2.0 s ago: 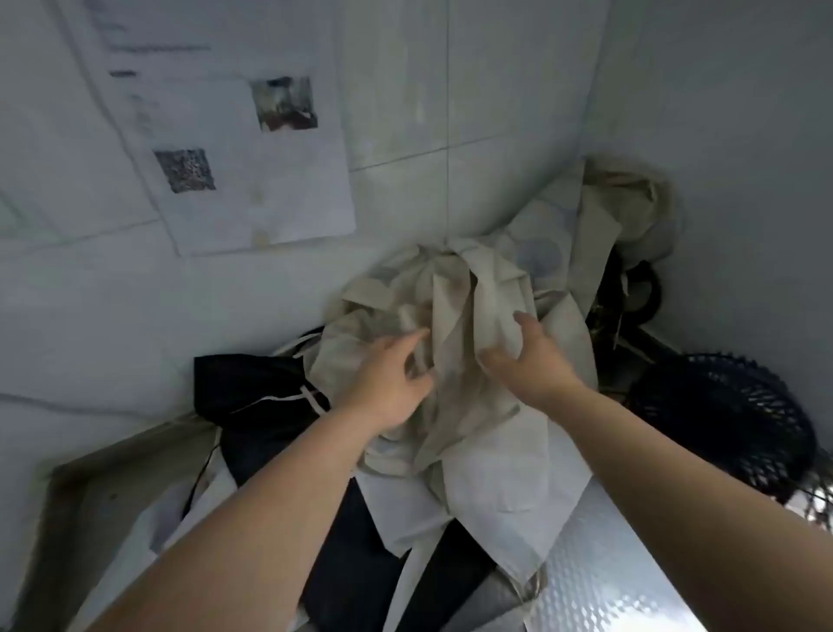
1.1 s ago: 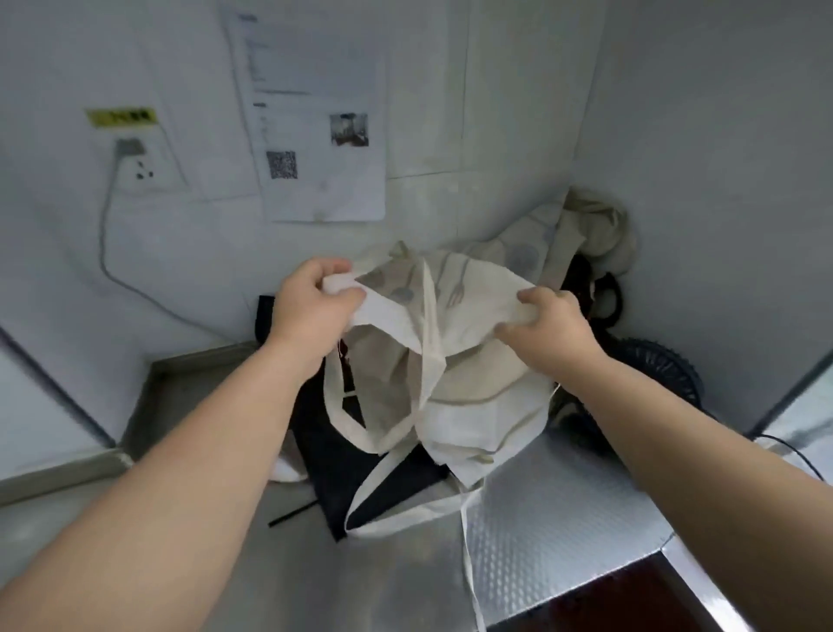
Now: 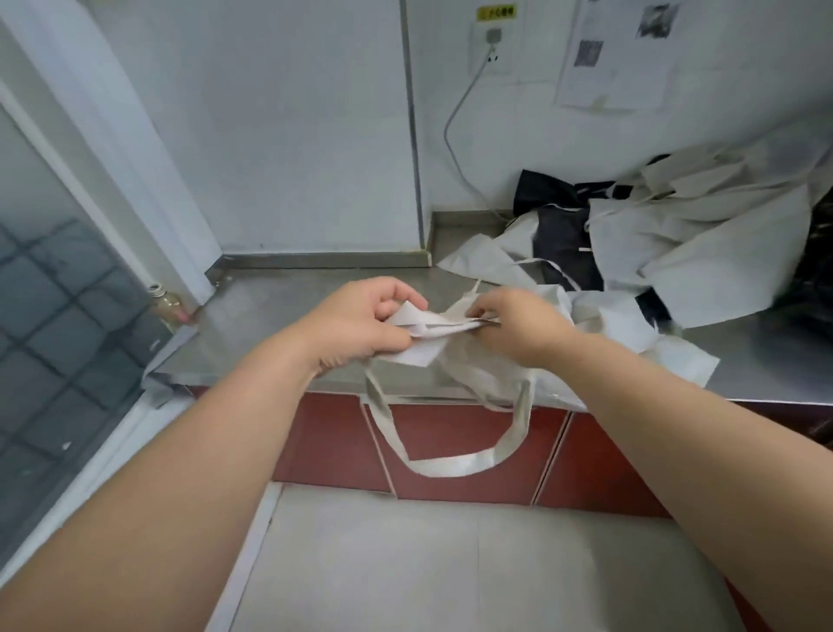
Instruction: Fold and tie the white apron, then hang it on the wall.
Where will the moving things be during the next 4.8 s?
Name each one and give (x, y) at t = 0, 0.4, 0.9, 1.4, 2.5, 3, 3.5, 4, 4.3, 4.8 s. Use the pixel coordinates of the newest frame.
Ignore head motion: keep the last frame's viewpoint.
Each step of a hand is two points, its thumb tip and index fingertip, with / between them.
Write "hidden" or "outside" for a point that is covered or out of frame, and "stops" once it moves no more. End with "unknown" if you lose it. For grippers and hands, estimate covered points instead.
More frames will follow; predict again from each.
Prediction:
white apron with utensil print: (534, 345) (392, 470) (253, 531) (297, 502) (425, 375) (516, 272) (505, 236) (500, 283) (499, 278) (496, 294)
left hand: (400, 343)/(426, 318) (278, 379)/(317, 358) (224, 397)/(246, 362) (204, 387)/(215, 389) (350, 247)/(366, 246) (460, 148)/(463, 135) (476, 135)/(470, 117) (465, 251)/(464, 250) (464, 273)/(464, 268) (443, 290)/(445, 282)
right hand: (468, 324)/(461, 316) (359, 414)/(348, 336) (326, 389)/(333, 410) (423, 373)/(426, 378) (526, 233)/(512, 225) (580, 112)/(581, 99) (542, 127)/(562, 105) (512, 249)/(520, 254) (508, 214)/(509, 219) (490, 269)/(495, 260)

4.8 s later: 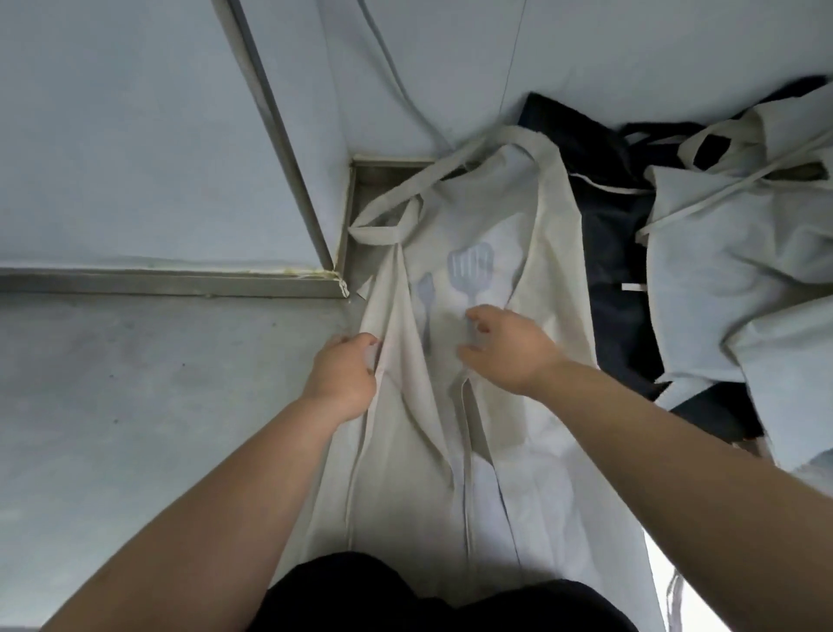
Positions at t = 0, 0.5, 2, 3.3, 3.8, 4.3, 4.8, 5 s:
white apron with utensil print: (462, 384) (452, 424) (451, 426) (475, 456) (462, 480) (462, 500) (466, 507) (453, 495)
left hand: (364, 366)/(371, 336) (340, 415)/(331, 425) (444, 415)/(431, 410) (498, 518)/(469, 514) (491, 575)/(508, 514) (613, 605)/(622, 602) (542, 557)/(573, 518) (430, 564)/(418, 524)
right hand: (454, 347)/(464, 308) (451, 405)/(450, 408) (510, 421)/(499, 379) (581, 531)/(609, 536) (606, 615)/(606, 609) outside outside/(643, 622) (575, 601)/(587, 561)

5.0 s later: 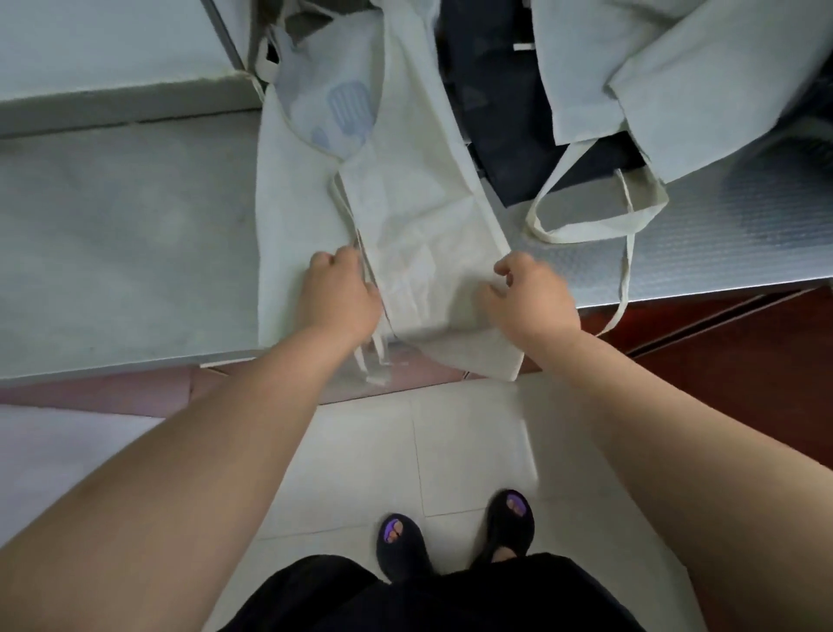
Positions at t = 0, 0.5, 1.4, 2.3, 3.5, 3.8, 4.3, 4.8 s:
white apron with utensil print: (371, 215) (371, 219) (368, 192) (384, 183) (379, 183) (378, 186) (368, 187) (365, 193)
left hand: (362, 280)/(351, 260) (388, 296)/(358, 296) (286, 127)/(268, 110) (343, 146)/(350, 135) (303, 263)/(282, 231) (315, 266)/(292, 226) (324, 269)/(302, 225) (251, 249)/(265, 269)
right hand: (482, 281)/(495, 264) (463, 282)/(475, 261) (416, 80)/(426, 75) (398, 130)/(395, 108) (366, 237)/(378, 200) (341, 290)/(375, 278) (445, 217)/(445, 178) (367, 300)/(389, 277)

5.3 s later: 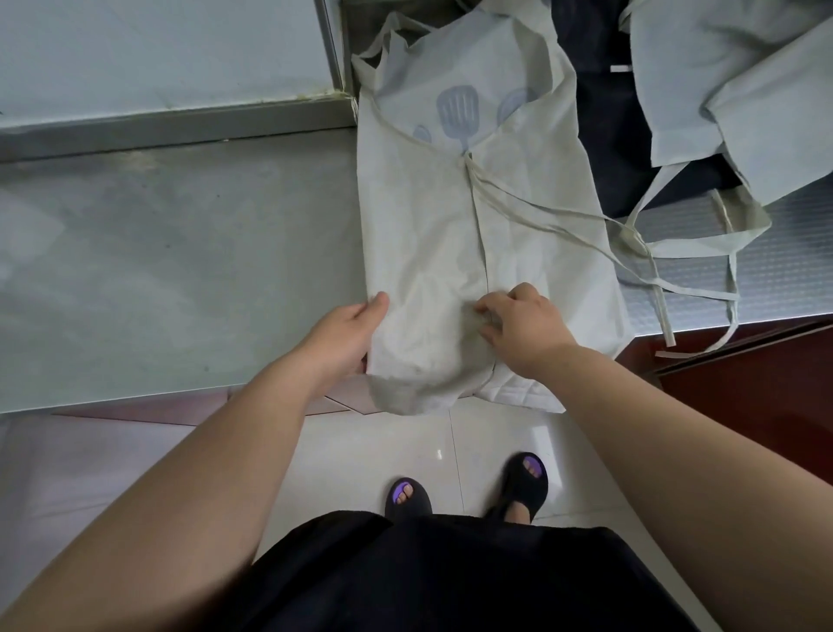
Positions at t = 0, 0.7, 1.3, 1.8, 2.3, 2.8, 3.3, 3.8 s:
white apron with utensil print: (475, 222) (493, 247) (503, 267) (511, 290) (518, 252) (488, 216) (482, 204) (476, 201)
left hand: (389, 301)/(404, 326) (375, 355)/(392, 364) (412, 393)/(421, 405) (453, 428)/(455, 423) (431, 386)/(416, 371) (459, 202)/(466, 189) (466, 169)/(477, 158) (326, 191)/(315, 166)
right hand: (480, 322)/(475, 301) (603, 345)/(619, 320) (595, 372)/(598, 361) (606, 399)/(598, 397) (620, 323)/(620, 305) (568, 185)/(553, 177) (498, 169)/(501, 175) (479, 188)/(485, 193)

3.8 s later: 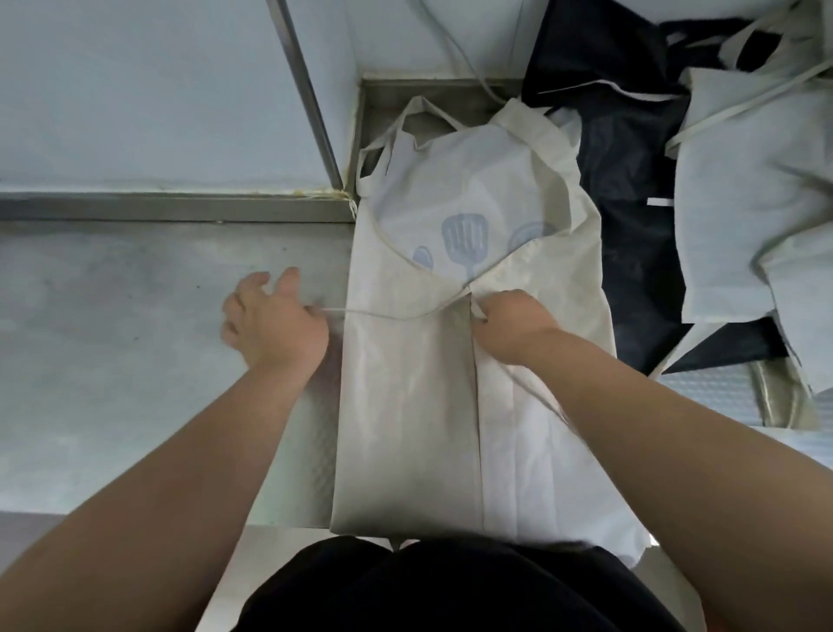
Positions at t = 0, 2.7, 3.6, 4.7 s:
white apron with utensil print: (469, 332) (489, 302) (489, 293) (488, 305)
black apron: (631, 195) (707, 116) (704, 234) (704, 234)
second white apron: (566, 128) (627, 178) (641, 153) (641, 153)
left hand: (302, 305)/(298, 272) (547, 233)/(521, 192) (381, 198)/(387, 173) (412, 252)/(400, 216)
right hand: (474, 317)/(482, 319) (666, 191)/(670, 182) (599, 188)/(588, 163) (603, 262)/(604, 205)

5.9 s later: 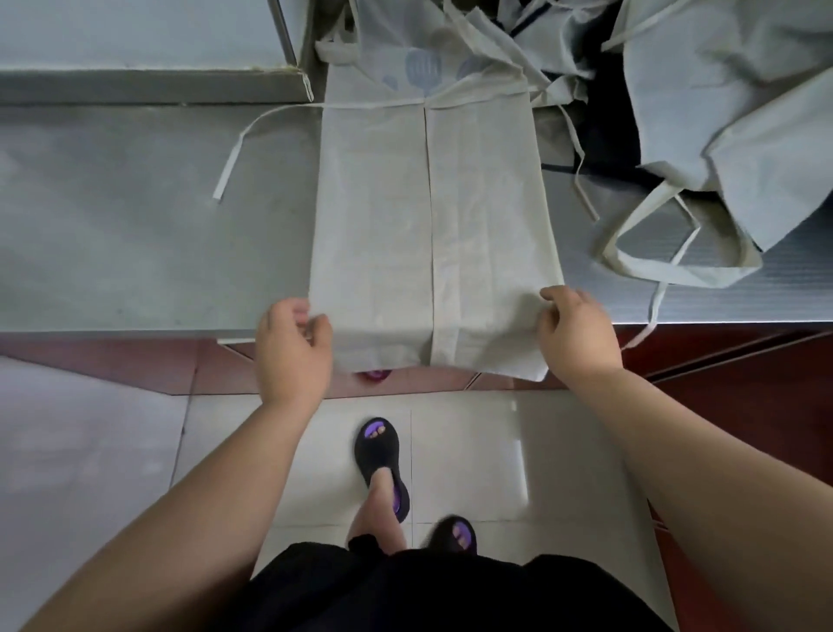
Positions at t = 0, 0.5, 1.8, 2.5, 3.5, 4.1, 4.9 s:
white apron with utensil print: (429, 189) (433, 200) (440, 213) (436, 211) (425, 194) stops
left hand: (317, 317)/(304, 307) (330, 338)/(337, 343) (324, 349)/(302, 341) (315, 386)/(333, 365) (300, 322)/(308, 334) (296, 329)/(299, 342) (446, 337)/(429, 280)
right hand: (546, 306)/(544, 291) (549, 338)/(566, 324) (572, 334)/(574, 334) (573, 384)/(553, 367) (546, 330)/(535, 349) (540, 326)/(542, 359) (535, 324)/(525, 349)

